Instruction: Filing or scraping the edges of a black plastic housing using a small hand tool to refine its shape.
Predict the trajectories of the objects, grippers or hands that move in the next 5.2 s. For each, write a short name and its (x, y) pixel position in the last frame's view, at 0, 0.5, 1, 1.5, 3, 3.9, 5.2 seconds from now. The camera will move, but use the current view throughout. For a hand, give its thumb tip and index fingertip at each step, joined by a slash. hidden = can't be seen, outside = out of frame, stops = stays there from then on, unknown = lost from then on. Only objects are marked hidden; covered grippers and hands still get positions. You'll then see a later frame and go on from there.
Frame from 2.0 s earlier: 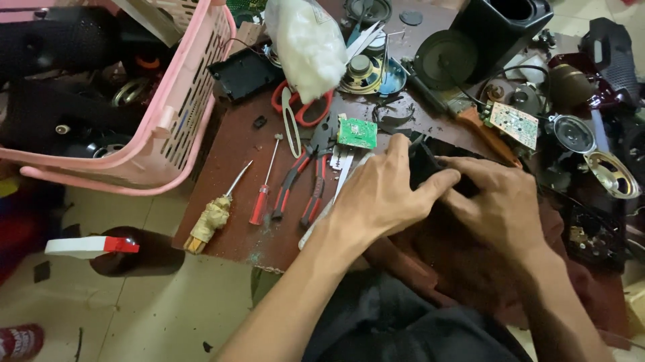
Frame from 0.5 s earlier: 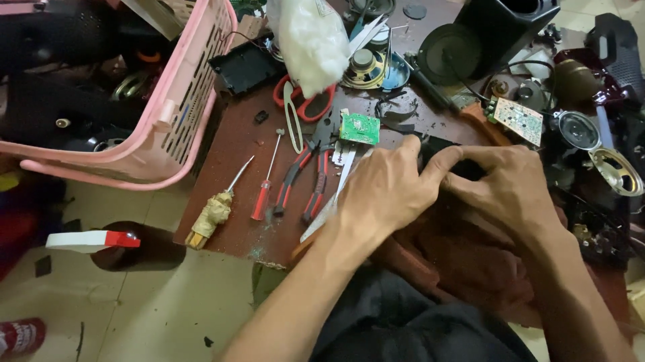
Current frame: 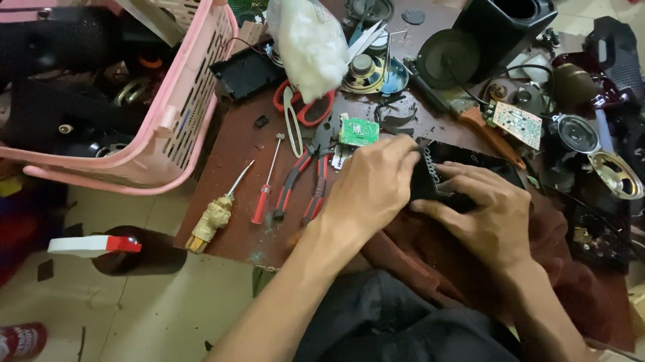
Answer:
wooden-handled knife: (307, 231) (317, 189) (315, 160) (324, 157) (317, 168) (321, 170) (320, 163)
left hand: (411, 157)/(412, 154) (411, 161)/(403, 153) (401, 159)/(401, 163) (416, 148)/(406, 150) (414, 151)/(398, 152) (408, 169)/(410, 164) (414, 150)/(408, 150)
right hand: (419, 208)/(438, 187) (413, 207)/(434, 200) (408, 201)/(430, 192) (410, 200)/(432, 193) (408, 199)/(429, 188) stops

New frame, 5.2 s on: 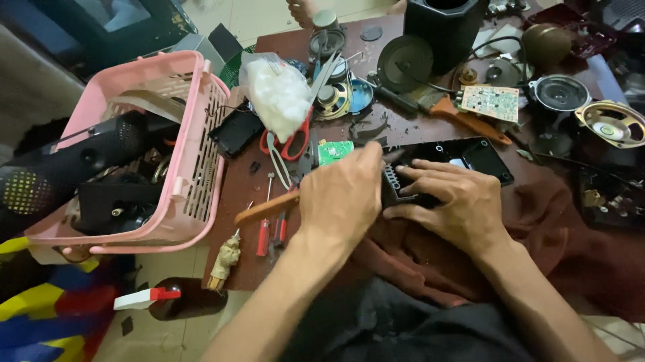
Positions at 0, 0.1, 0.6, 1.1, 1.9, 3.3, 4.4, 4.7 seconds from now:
black plastic housing: (445, 169) (445, 169) (443, 167) (447, 170) (448, 168) (454, 172) (429, 177) (426, 181)
wooden-handled knife: (292, 197) (294, 193) (289, 223) (372, 154) (377, 151) (383, 152) (371, 182) (369, 181)
left hand: (373, 164)/(371, 165) (374, 162)/(371, 163) (382, 185)/(372, 187) (389, 168)/(377, 184) (392, 162)/(374, 170) (393, 158)/(388, 182) (368, 194)/(365, 189) (370, 192)/(371, 204)
right hand: (389, 205)/(405, 193) (387, 205)/(404, 193) (391, 207)/(407, 193) (386, 210)/(406, 196) (396, 201)/(417, 200) (399, 206)/(419, 200) (428, 220)/(410, 126) (401, 219)/(405, 141)

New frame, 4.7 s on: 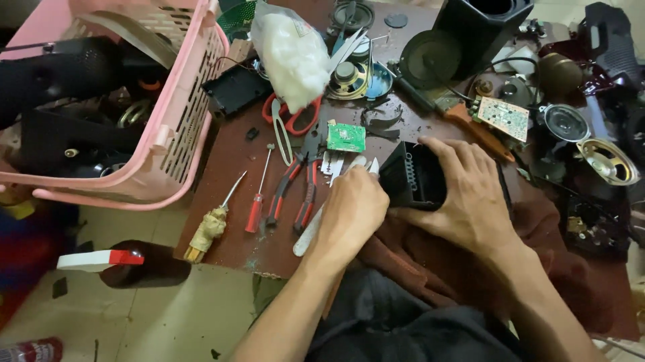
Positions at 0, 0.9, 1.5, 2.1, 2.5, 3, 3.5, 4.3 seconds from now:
black plastic housing: (433, 179) (432, 178) (435, 174) (434, 171) (434, 174) (437, 174) (435, 172) (462, 165)
wooden-handled knife: (373, 169) (374, 166) (389, 158) (307, 189) (298, 165) (293, 169) (289, 179) (381, 143)
left hand: (373, 180)/(368, 192) (376, 178)/(369, 188) (389, 169)/(386, 183) (390, 157)/(390, 155) (385, 151)/(378, 154) (390, 156)/(373, 158) (387, 156)/(373, 158) (407, 143)/(376, 164)
right hand: (399, 213)/(423, 136) (402, 211)/(421, 137) (409, 206)/(423, 136) (401, 208)/(422, 126) (392, 210)/(416, 127) (396, 213)/(410, 130) (393, 212)/(409, 128) (476, 192)/(492, 192)

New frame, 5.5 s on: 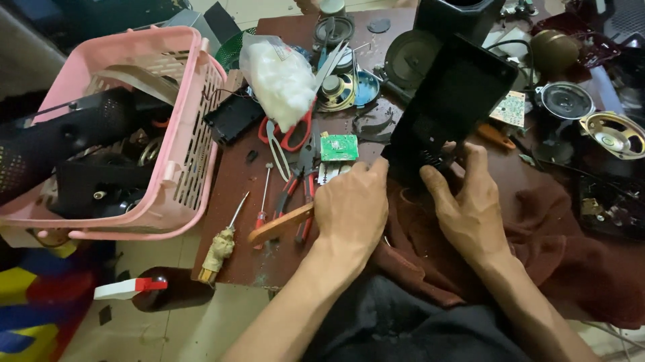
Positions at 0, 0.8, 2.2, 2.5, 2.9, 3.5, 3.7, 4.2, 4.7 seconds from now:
black plastic housing: (448, 106) (454, 107) (462, 108) (467, 99) (470, 99) (469, 100) (468, 101) (474, 95) (467, 96)
wooden-handled knife: (302, 213) (304, 219) (323, 239) (332, 250) (326, 251) (397, 164) (342, 228) (420, 128) (321, 202)
left hand: (371, 178)/(378, 175) (377, 178)/(378, 177) (390, 171)/(387, 179) (414, 181)/(405, 189) (398, 186)/(391, 193) (375, 181)/(391, 177) (350, 186)/(388, 170) (376, 153)/(366, 150) (389, 167)/(396, 167)
right hand: (420, 168)/(450, 147) (421, 167)/(450, 152) (428, 162)/(445, 147) (442, 150)/(453, 137) (441, 152)/(470, 134) (438, 145)/(459, 137) (438, 146)/(456, 139) (436, 141)/(452, 136) (437, 144)/(453, 133)

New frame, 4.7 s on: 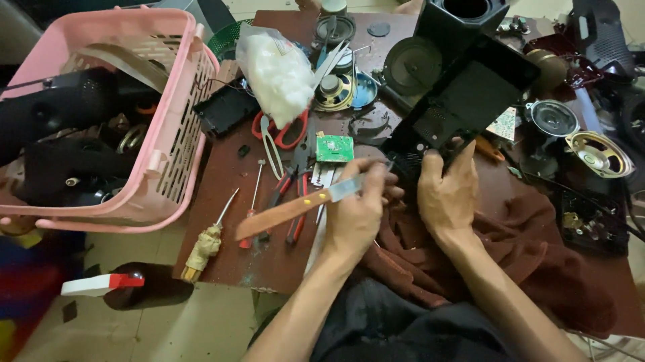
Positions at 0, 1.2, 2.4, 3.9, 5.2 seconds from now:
black plastic housing: (462, 104) (461, 105) (490, 102) (461, 167) (433, 179)
wooden-handled knife: (314, 199) (323, 206) (289, 194) (218, 168) (269, 154)
left hand: (383, 167)/(389, 168) (383, 165)/(389, 164) (343, 151)/(344, 152) (323, 192)/(327, 181) (258, 174)/(259, 164)
right hand: (430, 148)/(445, 139) (432, 156)/(439, 141) (454, 138)/(472, 135) (452, 175)/(426, 187) (390, 206)/(410, 191)

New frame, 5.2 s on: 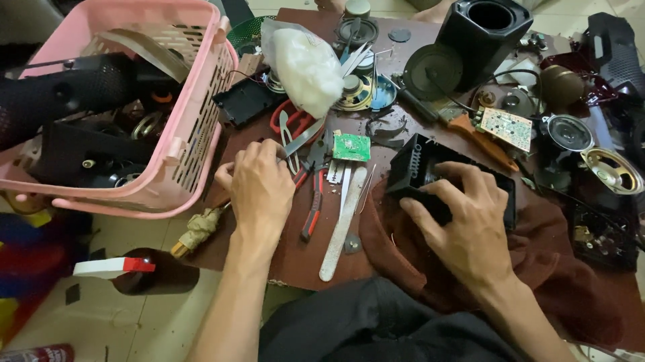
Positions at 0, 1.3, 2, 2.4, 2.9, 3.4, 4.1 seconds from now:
wooden-handled knife: (289, 147) (272, 164) stops
flat metal file: (343, 223) (343, 223) (384, 155) (401, 165) (404, 154) (397, 166) (399, 167)
left hand: (275, 166)/(276, 156) (361, 202)/(358, 198) (374, 185)/(376, 158) (402, 197)/(408, 190) (410, 189)/(412, 183) (404, 193)/(407, 201) (393, 190)/(397, 179)
right hand: (404, 206)/(424, 194) (397, 197)/(457, 141) (402, 203)/(447, 149) (411, 210)/(441, 146) (422, 204)/(437, 145) (410, 207)/(438, 147) (394, 209)/(438, 148)

